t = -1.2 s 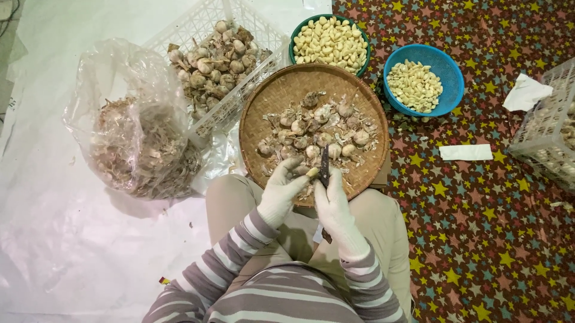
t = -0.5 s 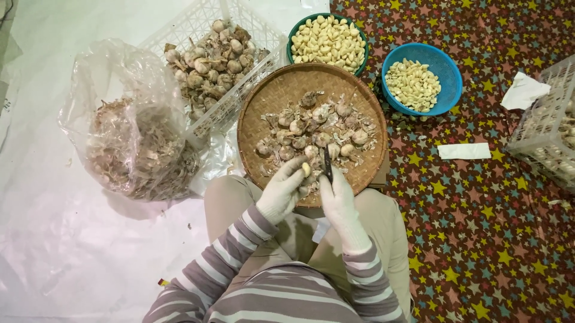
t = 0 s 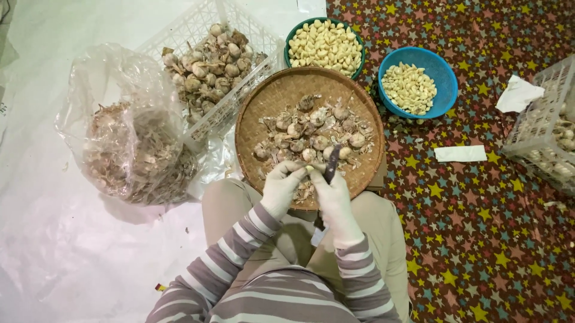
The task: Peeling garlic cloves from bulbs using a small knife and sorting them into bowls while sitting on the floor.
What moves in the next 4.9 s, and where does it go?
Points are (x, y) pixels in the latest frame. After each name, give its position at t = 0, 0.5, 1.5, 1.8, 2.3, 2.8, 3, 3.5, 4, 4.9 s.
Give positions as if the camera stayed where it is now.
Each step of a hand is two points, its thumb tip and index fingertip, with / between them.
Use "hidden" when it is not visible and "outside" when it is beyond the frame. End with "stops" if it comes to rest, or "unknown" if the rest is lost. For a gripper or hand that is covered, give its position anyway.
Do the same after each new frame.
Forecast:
small dark knife: (329, 174) (334, 173) (310, 174) (323, 173) (307, 183) (317, 180) (308, 182) (321, 179) (326, 186) (331, 186)
pale garlic clove: (310, 169) (313, 164) (303, 172) (297, 169) (302, 171) (304, 174) (304, 173) (304, 175) (306, 181) (305, 180)
left hand: (305, 169)/(301, 169) (295, 157)/(307, 157) (303, 178)/(304, 163) (295, 171)/(296, 164) (297, 178)/(298, 162) (298, 177)/(302, 164) (300, 182)/(304, 168) (299, 181)/(301, 167) (297, 175)/(304, 172) (298, 179)/(303, 175)
right hand: (314, 171)/(311, 168) (316, 167)/(314, 163) (306, 178)/(306, 173) (316, 175)/(320, 161) (308, 193)/(308, 168) (311, 188)/(310, 171) (308, 192)/(307, 171) (312, 184)/(312, 170) (304, 187)/(308, 180) (318, 182)/(314, 183)

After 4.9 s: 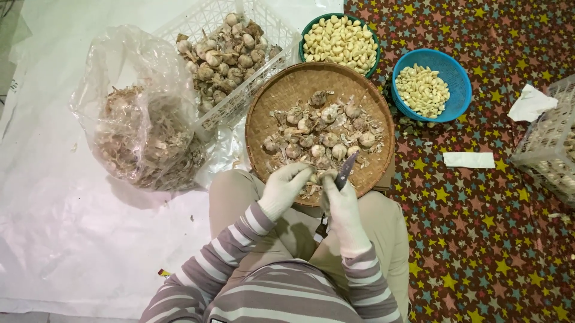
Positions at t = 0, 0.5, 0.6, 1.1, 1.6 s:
right hand: (326, 178)/(322, 178) (315, 187)/(315, 180) (315, 185)/(314, 180) (319, 181)/(319, 169) (325, 177)/(326, 167)

